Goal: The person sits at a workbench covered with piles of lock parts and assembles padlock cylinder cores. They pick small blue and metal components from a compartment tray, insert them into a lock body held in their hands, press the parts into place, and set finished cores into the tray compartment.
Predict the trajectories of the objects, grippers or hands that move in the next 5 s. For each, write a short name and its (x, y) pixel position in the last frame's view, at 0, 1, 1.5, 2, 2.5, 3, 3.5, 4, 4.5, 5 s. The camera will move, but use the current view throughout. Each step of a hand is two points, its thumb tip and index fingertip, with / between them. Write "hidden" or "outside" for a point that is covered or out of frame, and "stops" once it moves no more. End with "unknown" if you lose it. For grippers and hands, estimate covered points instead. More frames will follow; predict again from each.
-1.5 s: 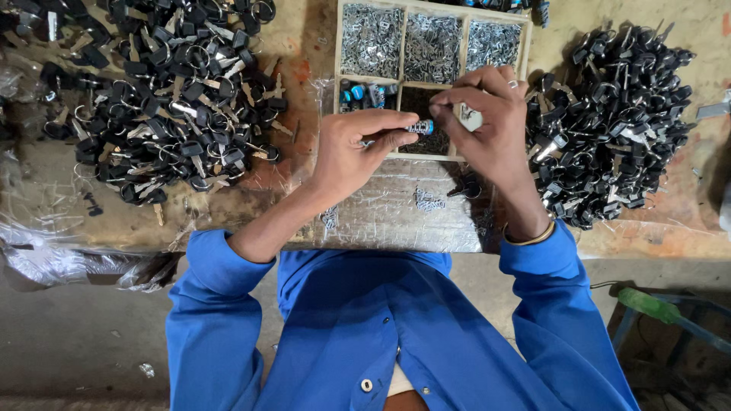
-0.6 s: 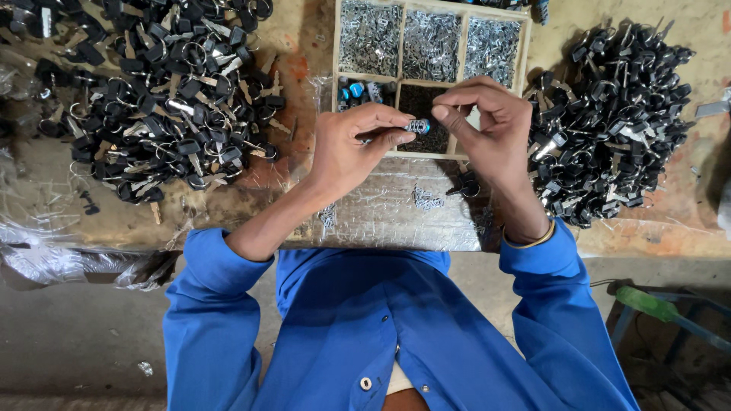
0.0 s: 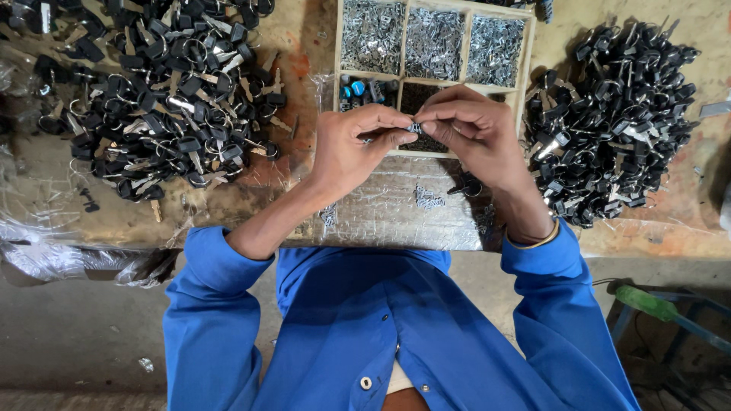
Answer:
metal lock core with blue cap: (415, 128) (418, 116) (408, 123) (365, 234) (378, 236) (373, 238) (323, 232) (368, 234) (385, 235) (385, 235)
left hand: (405, 132)/(406, 122) (406, 124)/(404, 112) (399, 132)/(393, 117) (358, 242)/(353, 228) (376, 245)/(369, 232) (369, 245)/(365, 235) (323, 242)/(313, 234) (363, 247)/(356, 237) (380, 247)/(376, 233) (375, 245)/(376, 235)
right hand: (428, 128)/(423, 116) (473, 141)/(474, 125) (464, 203)/(471, 190) (430, 249)/(433, 244) (401, 244)/(405, 237) (382, 243)/(376, 229) (362, 244)/(369, 215) (402, 232)/(396, 224) (399, 242)/(415, 231) (417, 216)/(428, 196)

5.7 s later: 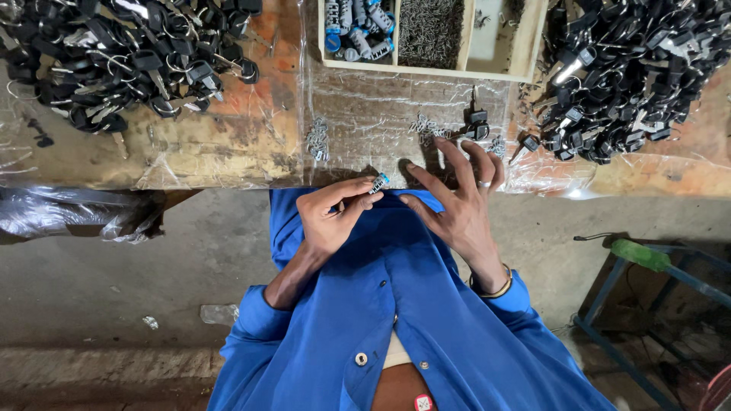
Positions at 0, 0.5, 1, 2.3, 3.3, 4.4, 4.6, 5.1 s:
right hand: (402, 200)/(412, 173) (415, 201)/(417, 194) (393, 189)/(405, 179) (391, 196)/(397, 190) (403, 189)/(405, 180) (434, 196)/(452, 174) (433, 199)/(451, 173) (397, 204)/(392, 193)

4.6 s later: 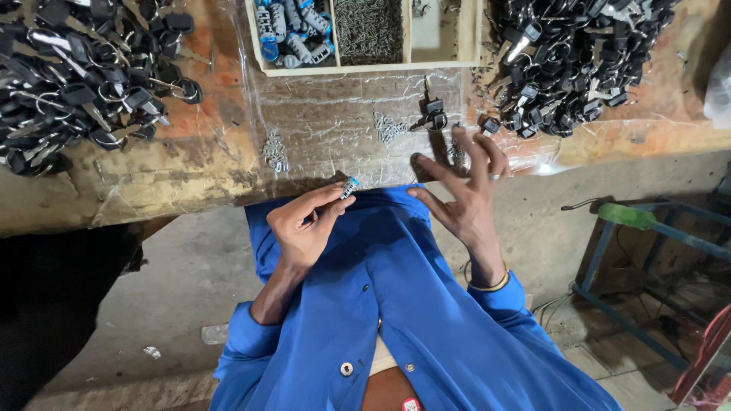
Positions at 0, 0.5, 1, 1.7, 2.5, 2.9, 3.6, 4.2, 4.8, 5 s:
metal lock core with blue cap: (348, 187) (354, 184) (368, 192) (364, 195) (355, 199) (349, 194) (357, 202) hidden hidden hidden
black-headed keys on a ring: (433, 113) (433, 113) (433, 113) (439, 191) (396, 198) (394, 190) (387, 207) (520, 15) hidden hidden
left hand: (343, 199)/(336, 188) (352, 196)/(341, 186) (362, 206)/(361, 198) (368, 202)/(362, 189) (353, 203)/(353, 187) (345, 193)/(316, 196) (357, 207)/(320, 204) (345, 191)/(333, 181) (313, 112)/(302, 98) (300, 61)/(294, 45)
right hand: (410, 192)/(424, 164) (373, 202)/(367, 192) (369, 207)/(374, 185) (436, 184)/(441, 170) (391, 201)/(392, 191) (392, 192)/(392, 178) (395, 212)/(374, 204) (497, 16)/(497, 6) (537, 49)/(537, 47) (530, 53)/(547, 39)

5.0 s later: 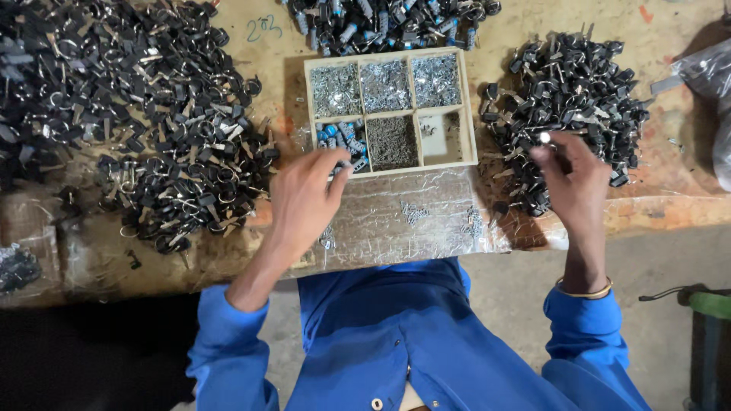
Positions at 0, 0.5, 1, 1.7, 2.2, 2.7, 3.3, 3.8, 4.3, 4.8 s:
metal lock core with blue cap: hidden (351, 134) (383, 146) (389, 146) (391, 149) (393, 155) (394, 157) (395, 158) stops
black-headed keys on a ring: (553, 146) (448, 196) (441, 196) stops
left hand: (348, 170)/(344, 160) (357, 151)/(359, 143) (384, 153)/(383, 137) (386, 158)/(384, 139) (390, 163)/(385, 144) (392, 164)/(389, 149) stops
right hand: (538, 150)/(551, 138) (449, 203)/(448, 191) (432, 157)/(433, 146) (409, 150)/(412, 138) (406, 148)/(403, 138) (404, 153)/(399, 144) (405, 157)/(399, 148) (405, 157)/(398, 150) (402, 159)/(395, 150) (412, 156)/(406, 145)

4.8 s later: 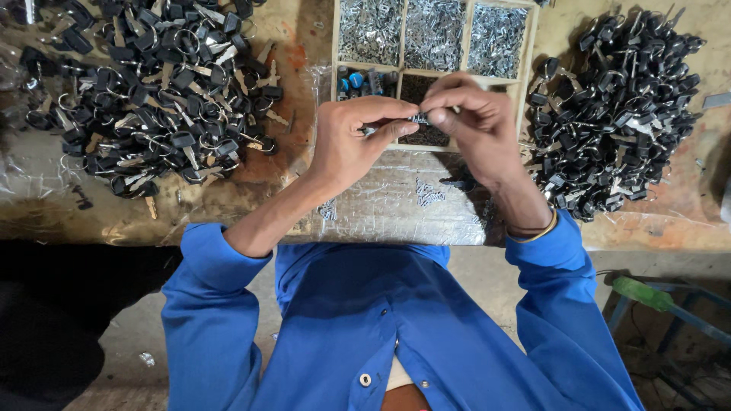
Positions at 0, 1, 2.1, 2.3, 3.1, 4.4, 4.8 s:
metal lock core with blue cap: (418, 119) (415, 112) (416, 113) (414, 113) (414, 107) (374, 227) (381, 225)
left hand: (411, 126)/(413, 109) (403, 122)/(401, 107) (404, 124)/(403, 111) (405, 124)/(403, 111) (405, 118)/(400, 105) (371, 239)/(366, 224) (376, 238)/(372, 224)
right hand: (431, 120)/(428, 107) (430, 106)/(437, 98) (437, 97)/(443, 92) (431, 111)/(433, 101) (461, 148)/(460, 136) (398, 244)/(398, 237) (392, 231)/(396, 220)

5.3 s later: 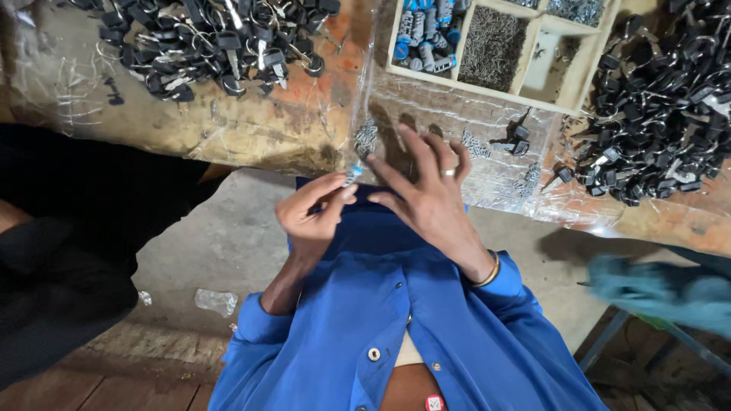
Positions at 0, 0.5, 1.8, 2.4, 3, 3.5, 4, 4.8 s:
metal lock core with blue cap: (352, 175) (402, 189) (409, 195) (417, 194) (419, 193) (419, 192) (418, 193) (408, 188)
left hand: (348, 189)/(341, 177) (395, 202)/(392, 189) (403, 206)/(399, 192) (404, 208)/(407, 194) (408, 207)/(409, 195) (409, 205)/(409, 194) (411, 204)/(410, 192) (401, 200)/(399, 187)
right hand: (382, 200)/(380, 166) (432, 190)/(433, 185) (437, 214)/(438, 210) (424, 205)/(438, 200) (423, 205)/(434, 195) (427, 203)/(445, 190) (432, 203)/(431, 184) (419, 199)/(428, 193)

